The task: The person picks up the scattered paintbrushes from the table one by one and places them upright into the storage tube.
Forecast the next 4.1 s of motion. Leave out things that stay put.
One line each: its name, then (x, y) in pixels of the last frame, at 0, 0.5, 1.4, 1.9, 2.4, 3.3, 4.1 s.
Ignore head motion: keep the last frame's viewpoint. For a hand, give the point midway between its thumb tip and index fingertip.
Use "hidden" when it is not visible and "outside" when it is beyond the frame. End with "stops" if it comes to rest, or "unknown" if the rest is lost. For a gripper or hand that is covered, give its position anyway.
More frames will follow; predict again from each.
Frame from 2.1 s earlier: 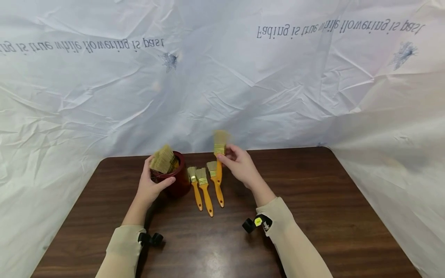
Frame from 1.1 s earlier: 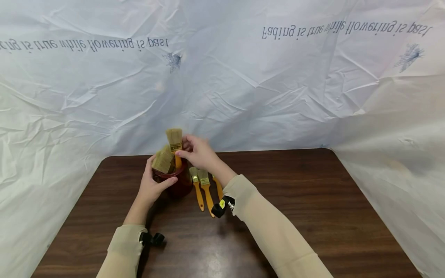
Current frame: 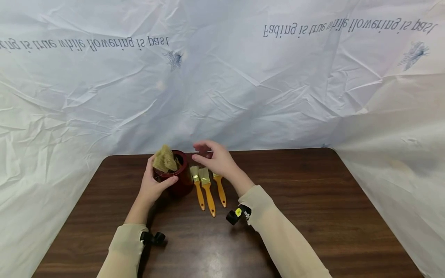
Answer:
yellow-handled paintbrush: (219, 183) (219, 183) (220, 183) (220, 183) (223, 179) (231, 169) (234, 164)
right hand: (193, 152) (216, 162) (220, 177) (221, 180) (224, 181) (231, 169) (233, 162)

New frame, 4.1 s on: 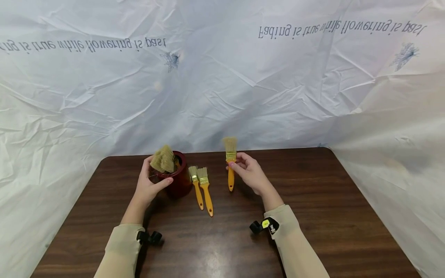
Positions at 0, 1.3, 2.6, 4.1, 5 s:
yellow-handled paintbrush: (231, 163) (173, 149) (173, 158) stops
yellow-handled paintbrush: (206, 190) (206, 190) (206, 190) (206, 190) (216, 186)
right hand: (231, 162) (173, 146) (172, 152) (206, 184) (216, 188)

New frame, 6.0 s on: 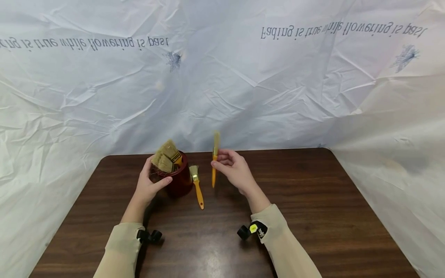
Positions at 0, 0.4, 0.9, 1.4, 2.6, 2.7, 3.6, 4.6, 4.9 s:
yellow-handled paintbrush: (215, 159) (189, 138) (174, 153) (173, 161) (173, 161) (173, 161) hidden hidden hidden
narrow yellow-handled paintbrush: (198, 187) (198, 187) (198, 187) (198, 187) (197, 187) (197, 187) (212, 185) (220, 182) (221, 177)
right hand: (214, 158) (188, 138) (173, 153) (175, 165) (198, 176) (199, 178) (212, 182) (220, 182) (221, 178)

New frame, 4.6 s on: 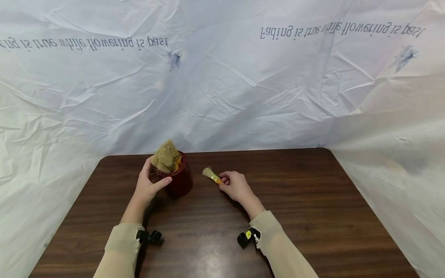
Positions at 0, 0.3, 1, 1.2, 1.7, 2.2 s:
narrow yellow-handled paintbrush: (220, 182) (221, 177) (209, 153) (197, 143) (176, 152) (176, 158)
right hand: (220, 182) (221, 179) (208, 154) (196, 144) (177, 151) (179, 158)

